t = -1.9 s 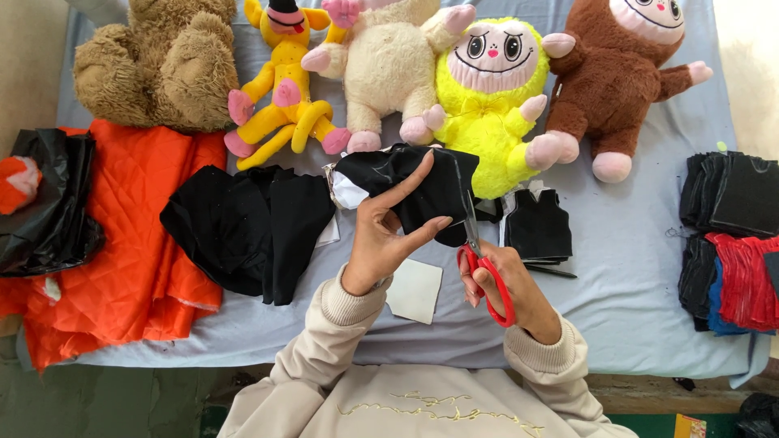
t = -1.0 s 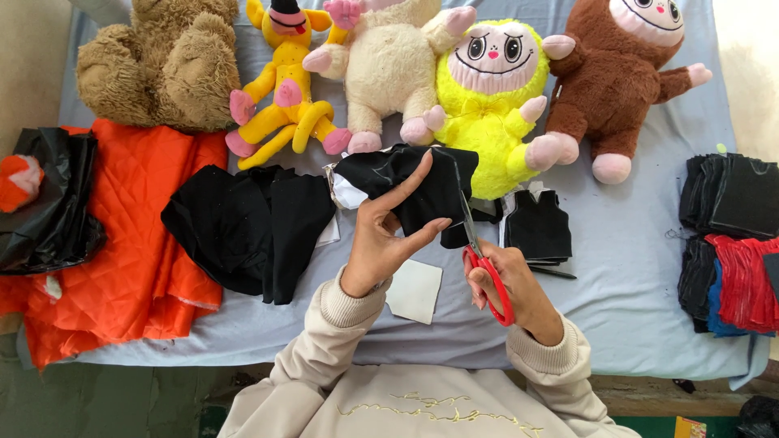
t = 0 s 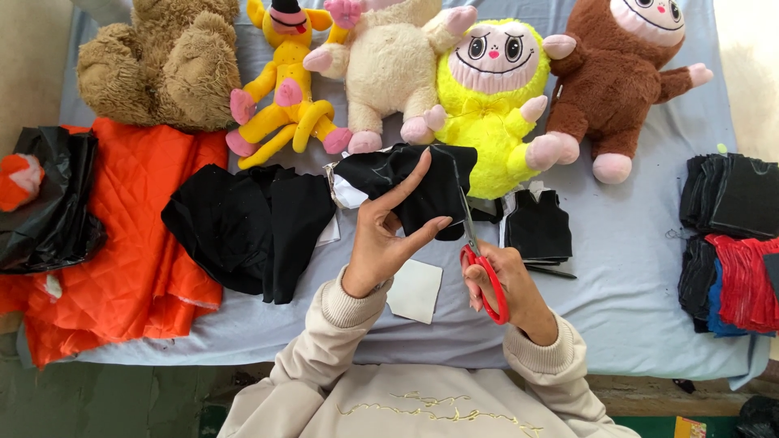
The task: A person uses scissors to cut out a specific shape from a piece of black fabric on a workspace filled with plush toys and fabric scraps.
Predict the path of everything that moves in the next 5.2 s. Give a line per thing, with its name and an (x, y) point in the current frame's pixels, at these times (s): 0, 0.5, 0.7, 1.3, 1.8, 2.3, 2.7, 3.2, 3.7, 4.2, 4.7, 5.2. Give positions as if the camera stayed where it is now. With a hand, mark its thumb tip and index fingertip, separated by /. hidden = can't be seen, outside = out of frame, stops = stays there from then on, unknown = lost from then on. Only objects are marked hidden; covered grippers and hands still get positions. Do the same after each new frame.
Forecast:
black fabric piece with chalk outline: (425, 185) (429, 185) (435, 189) (440, 191) (439, 190) (437, 189) (435, 188) (437, 186) (435, 186) (435, 186) (442, 195) (446, 194)
left hand: (448, 218)/(427, 155) (454, 219)/(434, 158) (459, 227)/(444, 165) (462, 235)/(450, 172) (462, 234)/(450, 171) (462, 234)/(448, 172) (462, 233)/(446, 168) (463, 232)/(447, 167) (462, 232)/(446, 168) (461, 232)/(446, 167) (466, 246)/(458, 176) (458, 253)/(457, 184)
right hand: (465, 266)/(468, 284) (469, 274)/(458, 272) (473, 268)/(458, 267) (475, 263)/(457, 262) (473, 259)/(460, 264) (473, 258)/(461, 264) (473, 256)/(464, 266) (472, 255)/(465, 267) (472, 254)/(465, 267) (472, 254)/(467, 269) (481, 258)/(462, 262) (484, 259)/(469, 266)

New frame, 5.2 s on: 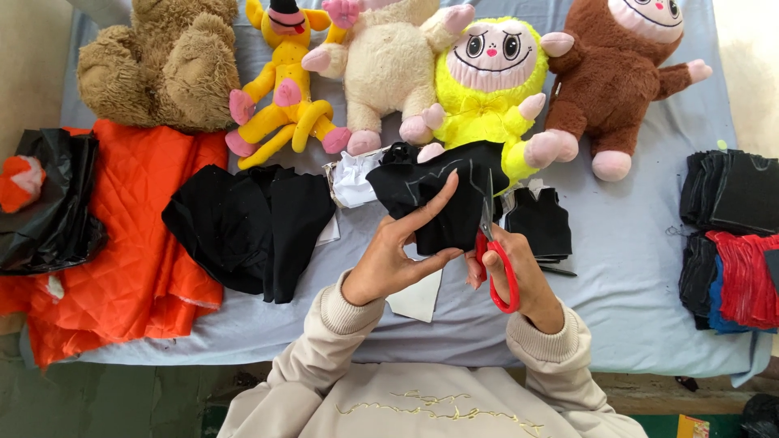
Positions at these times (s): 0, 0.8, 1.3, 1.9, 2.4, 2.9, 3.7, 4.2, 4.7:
black fabric piece with chalk outline: (444, 192) (434, 189) (433, 188) (431, 186) (430, 185) (434, 186) (433, 187) (438, 189) (442, 191)
left hand: (456, 251)/(455, 182) (447, 220)/(443, 184) (445, 218)/(441, 178) (443, 220)/(438, 172) (442, 219)/(437, 172) (448, 223)/(439, 172) (447, 222)/(440, 172) (451, 224)/(445, 172) (456, 228)/(448, 177)
right hand: (483, 257)/(468, 264) (473, 263)/(460, 270) stops

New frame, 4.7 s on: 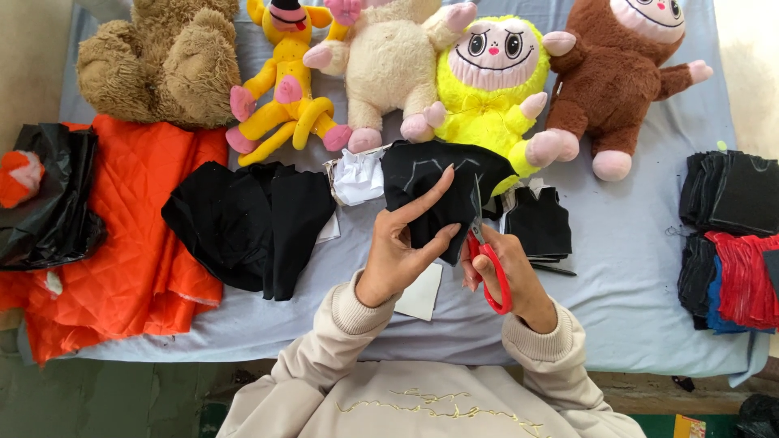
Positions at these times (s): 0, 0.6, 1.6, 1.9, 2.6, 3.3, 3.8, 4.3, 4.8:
left hand: (458, 226)/(451, 174) (459, 224)/(449, 173) (455, 220)/(440, 183) (455, 219)/(439, 179) (456, 224)/(438, 186) stops
right hand: (471, 262)/(460, 259) (473, 259)/(458, 257) (474, 259)/(453, 258) (474, 256)/(453, 258) (467, 254)/(448, 263) (466, 254)/(451, 265) (467, 253)/(446, 263) stops

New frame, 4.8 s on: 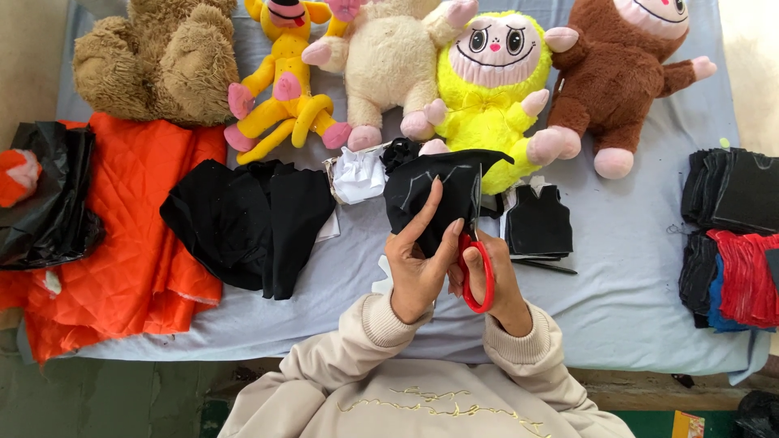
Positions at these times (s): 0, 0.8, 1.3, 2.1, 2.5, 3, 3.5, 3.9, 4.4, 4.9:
red-handled scissors: (473, 247) (462, 275) (474, 261) (479, 259) (478, 259) (480, 258) (480, 257) (483, 254) (481, 246) (469, 256)
black fabric piece with chalk outline: (438, 193) (424, 188) (426, 195) (430, 196) (429, 196) (429, 196) (431, 194) (434, 199) (440, 175) (417, 166)
left hand: (457, 224)/(436, 186) (443, 201)/(439, 176) (442, 205)/(448, 183) (447, 205)/(448, 175) (447, 206)/(444, 173) (443, 206)/(438, 172) (445, 206)/(440, 172) (432, 192)/(428, 153) (385, 192)/(389, 160) (439, 197)/(424, 163)
right hand: (467, 248)/(452, 268) (457, 300)/(441, 281) (474, 275)/(452, 280) (470, 268)/(463, 279) (468, 266)/(464, 281) (467, 264)/(466, 281) (468, 261)/(469, 282) (472, 259)/(474, 280) (476, 245)/(463, 267) (463, 266)/(453, 279)

